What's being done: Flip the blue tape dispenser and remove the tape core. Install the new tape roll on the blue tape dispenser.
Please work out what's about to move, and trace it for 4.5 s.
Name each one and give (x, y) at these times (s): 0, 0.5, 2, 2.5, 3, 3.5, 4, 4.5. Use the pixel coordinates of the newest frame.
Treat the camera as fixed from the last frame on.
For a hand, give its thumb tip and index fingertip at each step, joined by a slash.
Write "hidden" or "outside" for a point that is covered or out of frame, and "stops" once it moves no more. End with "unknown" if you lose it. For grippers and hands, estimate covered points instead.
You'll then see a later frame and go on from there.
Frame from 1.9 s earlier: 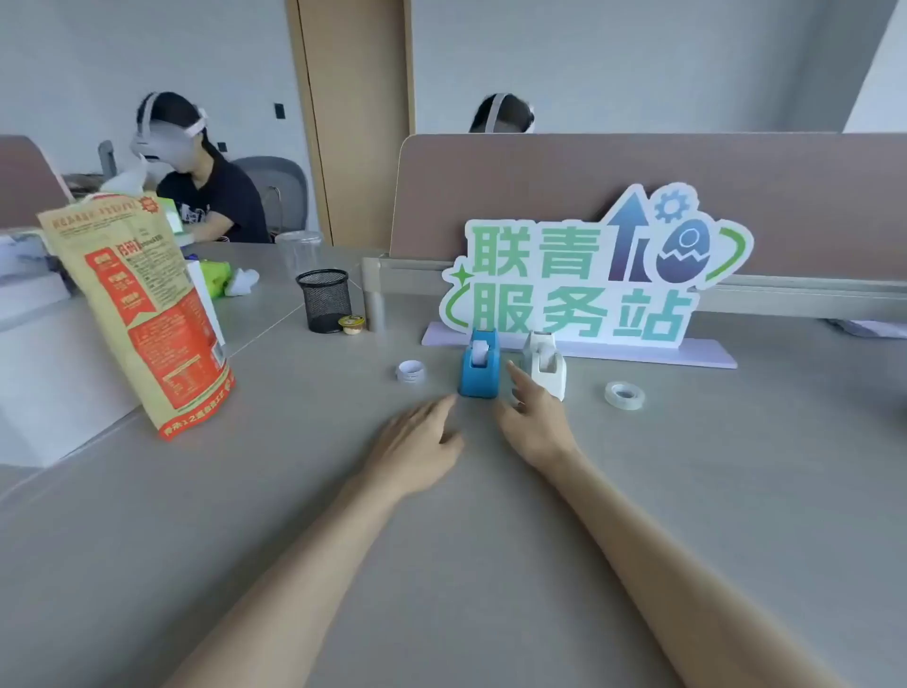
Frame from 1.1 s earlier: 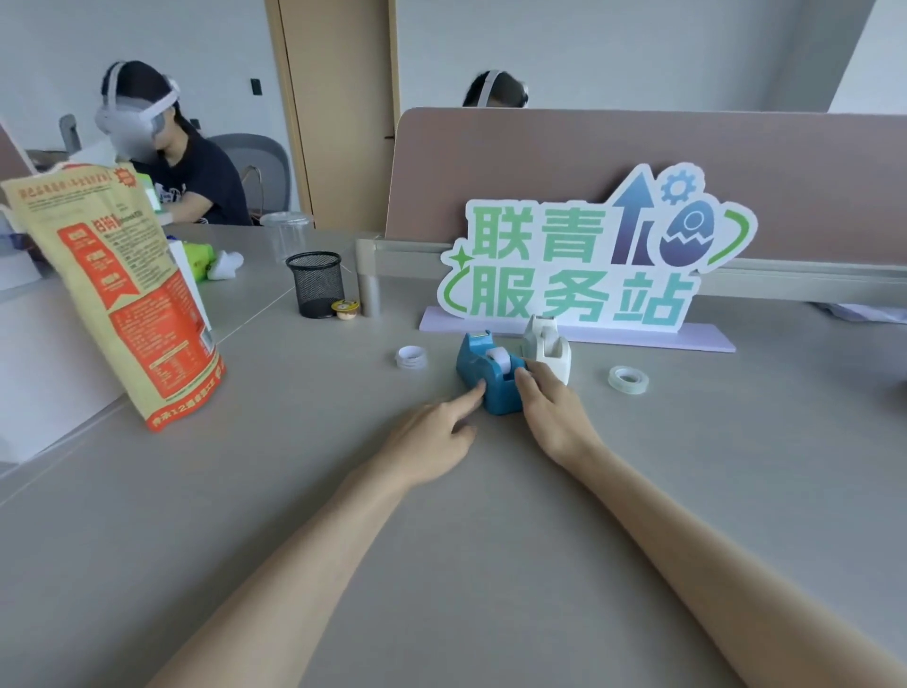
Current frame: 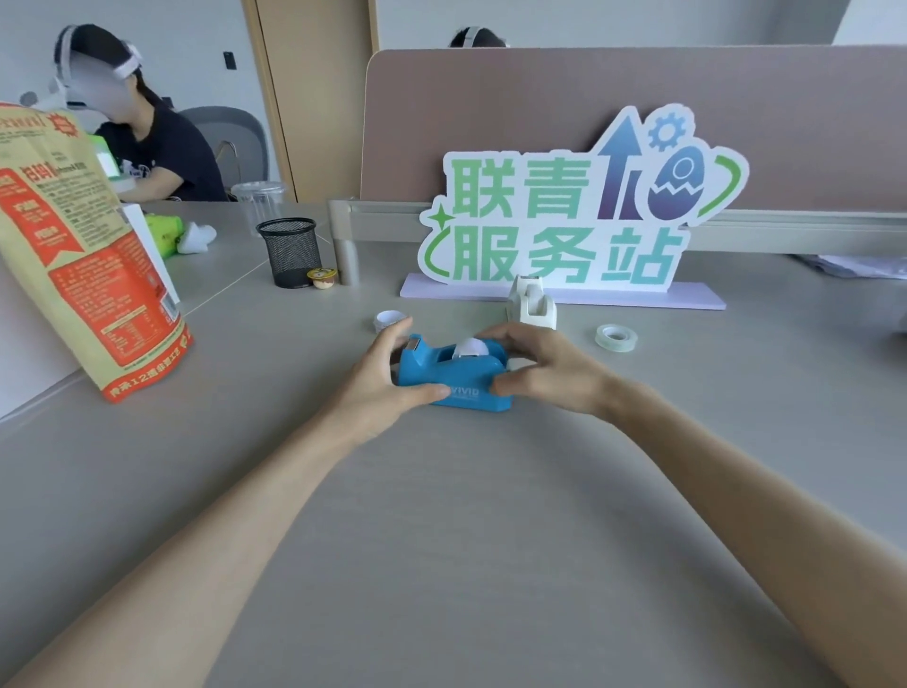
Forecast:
blue tape dispenser: (456, 377) (460, 381) (461, 344) stops
empty pale lilac tape core: (471, 349) hidden (482, 385) (476, 396) (473, 392) (493, 392) stops
small white plastic spindle: hidden hidden (481, 387) (468, 396) (462, 392) (446, 382) (457, 377) (455, 368)
left hand: (449, 390)/(417, 318) (443, 388)/(422, 321) (450, 384)/(448, 390) (476, 409)/(457, 397) (464, 402)/(449, 394) (444, 387)/(430, 384) (448, 378)/(454, 372) (382, 335)/(388, 313)
right hand: (493, 386)/(472, 347) (478, 339)/(453, 344) (490, 373)/(492, 369) (474, 390)/(481, 371) (477, 382)/(482, 364) (487, 382)/(484, 381) (474, 391)/(465, 365) (467, 384)/(469, 364)

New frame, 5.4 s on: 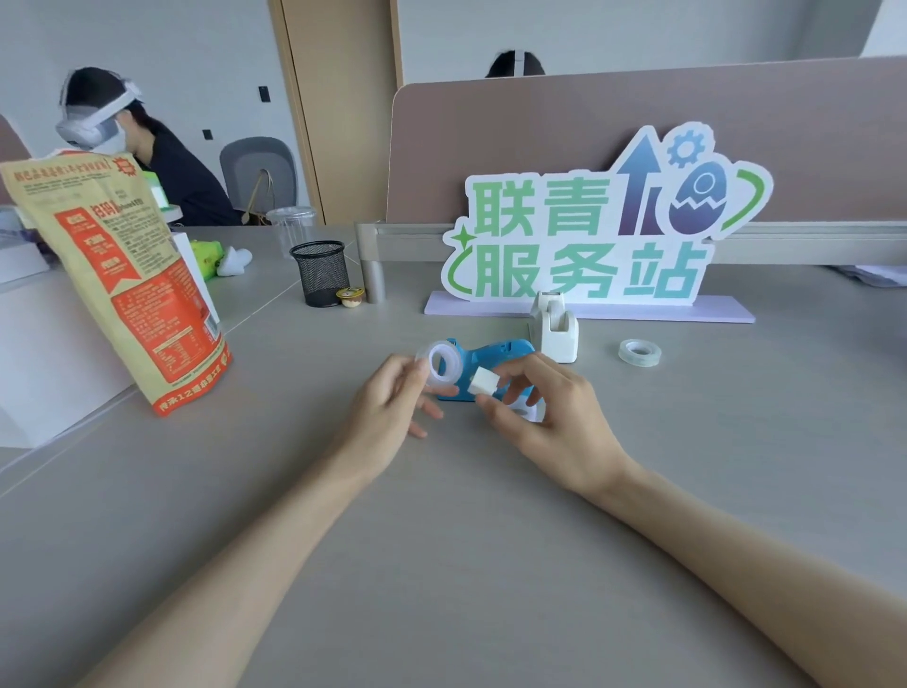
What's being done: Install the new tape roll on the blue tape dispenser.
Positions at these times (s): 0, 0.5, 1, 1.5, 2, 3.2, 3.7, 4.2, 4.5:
clear tape roll with printed core: (442, 363) (463, 381) (464, 383) (473, 383) (470, 385) (488, 390) (483, 381) (480, 379) (486, 367)
small white plastic spindle: (485, 382) (481, 384) (481, 387) (483, 388) (474, 385) (492, 386) (484, 374) (482, 369) (488, 363)
left hand: (422, 360)/(433, 379) (456, 384)/(459, 391) (460, 382)/(464, 385) (474, 393)/(477, 380) (470, 391)/(474, 379) (485, 413)/(474, 374) (465, 391)/(466, 396) (450, 387)/(449, 391) (444, 369)/(442, 374)
right hand: (486, 397)/(495, 387) (483, 402)/(493, 389) (480, 401)/(497, 390) (480, 407)/(497, 397) (483, 398)/(498, 376) (499, 380)/(497, 361) (487, 410)/(482, 367) (491, 394)/(492, 370) (496, 376)/(500, 361)

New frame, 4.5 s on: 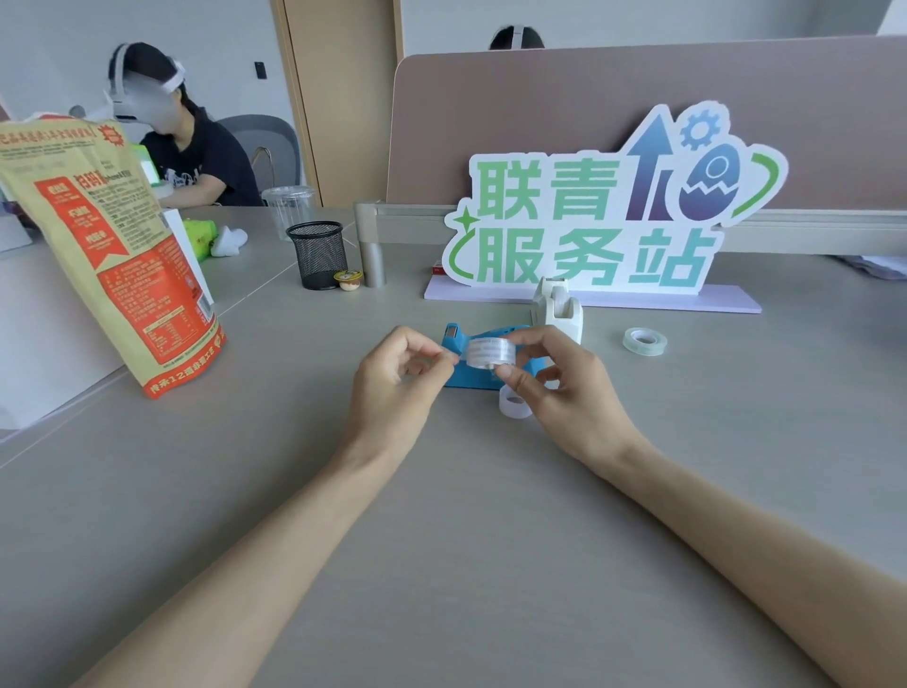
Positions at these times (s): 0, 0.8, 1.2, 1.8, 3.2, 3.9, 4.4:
clear tape roll with printed core: (490, 353) (511, 325) (524, 291) (523, 295) (506, 332) stops
small white plastic spindle: (492, 349) (511, 332) (525, 297) (524, 301) hidden hidden hidden
left hand: (446, 354)/(444, 360) (478, 325)/(490, 328) (502, 291)/(500, 289) (504, 302)/(500, 310) (477, 320)/(475, 328) stops
right hand: (500, 363)/(504, 347) (518, 331)/(515, 316) (533, 294)/(528, 285) (531, 297)/(528, 287) (523, 329)/(518, 322) (531, 334)/(507, 330) (535, 340)/(522, 335)

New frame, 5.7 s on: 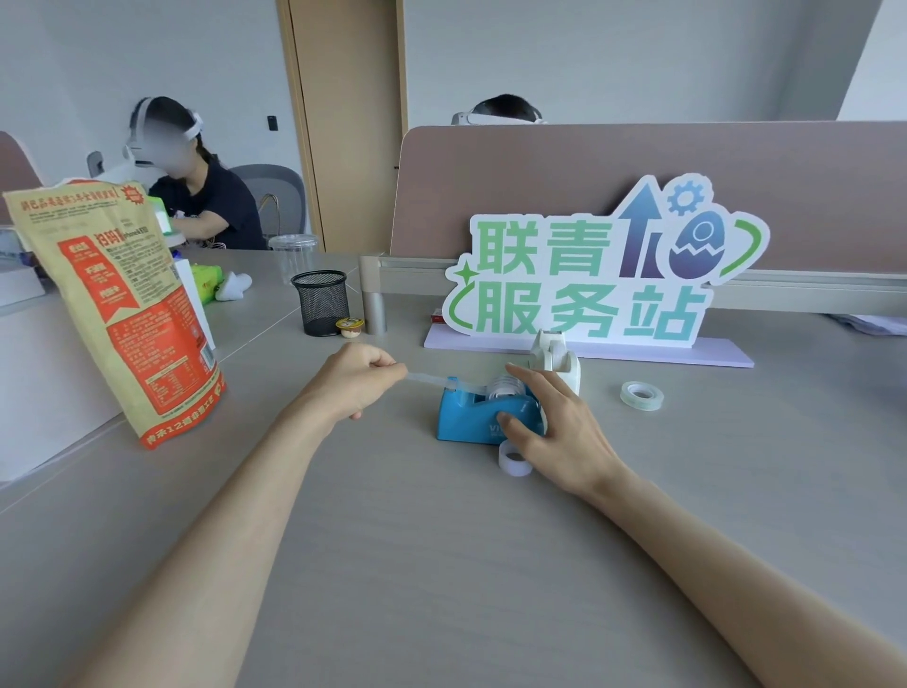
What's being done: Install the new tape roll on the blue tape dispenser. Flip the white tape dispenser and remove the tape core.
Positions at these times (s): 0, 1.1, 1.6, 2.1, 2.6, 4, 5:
blue tape dispenser: (486, 416) (486, 415) (488, 414) (486, 408) (470, 400) (474, 371) (474, 371)
empty pale lilac tape core: (514, 460) (514, 460) (514, 460) (514, 460) (514, 460) (527, 480) (424, 382)
clear tape roll with printed core: (505, 389) (504, 386) (507, 388) (496, 388) (471, 377) (474, 350) (474, 350)
left hand: (401, 369)/(400, 380) (429, 420)/(418, 432) (437, 428)/(431, 440) (438, 417)/(453, 412) (460, 403)/(451, 406) (540, 491)/(518, 464) (429, 384)/(421, 358)
right hand: (505, 410)/(509, 361) (504, 411)/(510, 362) (508, 421)/(519, 365) (512, 398)/(522, 384) (483, 397)/(489, 383) (542, 443)/(524, 438) (513, 447)/(508, 439)

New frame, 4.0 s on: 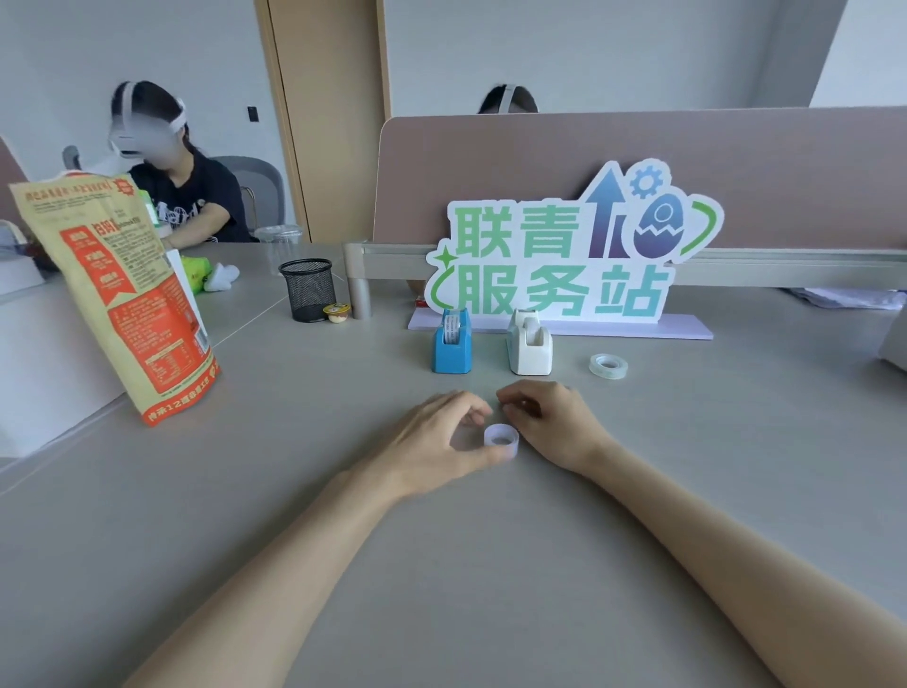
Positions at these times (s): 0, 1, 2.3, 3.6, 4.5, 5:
white tape dispenser: (530, 345) (530, 345) (524, 392) (509, 427) (518, 389) (533, 387)
empty pale lilac tape core: (500, 440) (408, 360) (414, 351) stops
thin whitish tape core ring: (530, 329) (530, 329) (537, 377) hidden (542, 431) (550, 426)
left hand: (510, 446)/(492, 426) (413, 361)/(405, 338) (453, 420)/(455, 392) (495, 441)/(485, 400) (505, 404)/(484, 369) (531, 445)/(529, 425)
right hand: (515, 409)/(500, 406) (489, 413)/(485, 407) (526, 416)/(547, 385) (536, 403)/(516, 397) (548, 418)/(536, 410) (552, 423)/(552, 410)

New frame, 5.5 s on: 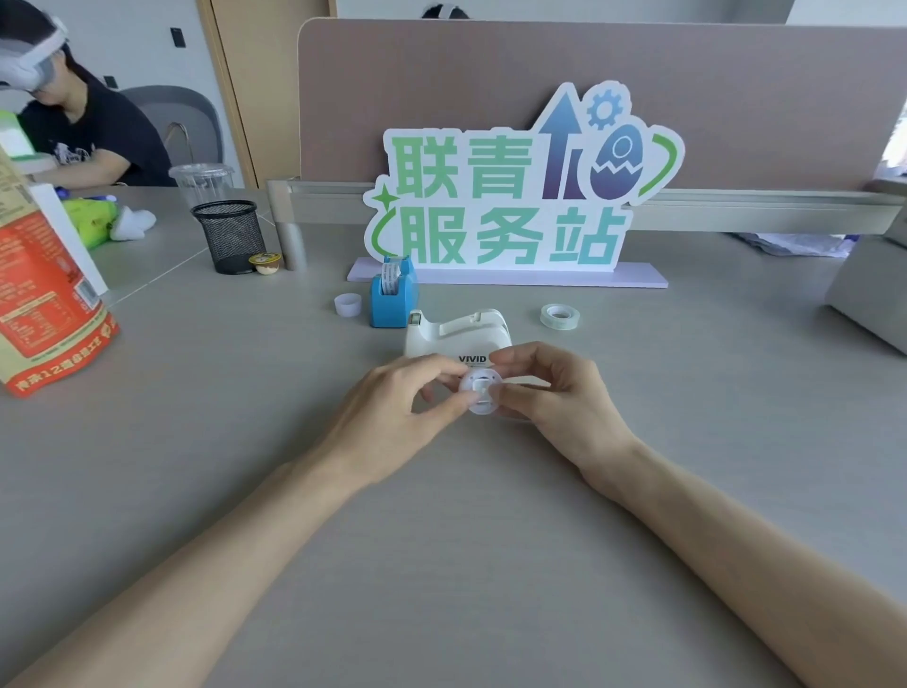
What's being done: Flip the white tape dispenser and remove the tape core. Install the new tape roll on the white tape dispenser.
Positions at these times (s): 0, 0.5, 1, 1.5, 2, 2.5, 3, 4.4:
greenish clear tape roll: (560, 316) (560, 316) (560, 316) (552, 316) (558, 335) (502, 359) (497, 364) (490, 368)
thin whitish tape core ring: (482, 390) (497, 382) (506, 395) (506, 401) (506, 401) (506, 401) (506, 401) hidden
small white plastic spindle: (482, 389) (460, 380) (457, 394) (459, 390) (488, 387) (489, 366) stops
left hand: (474, 393)/(479, 375) (460, 391)/(455, 379) (448, 399)/(464, 377) (452, 397)/(461, 377) (484, 397)/(494, 374) (485, 378)/(484, 359) (483, 375)/(484, 357) (477, 370)/(478, 352)
right hand: (489, 387)/(491, 367) (497, 374)/(499, 373) (508, 383)/(509, 383) (547, 338)/(550, 311) (561, 334)/(563, 335) (519, 363)/(512, 354) (503, 382)/(501, 355) (500, 385)/(491, 358)

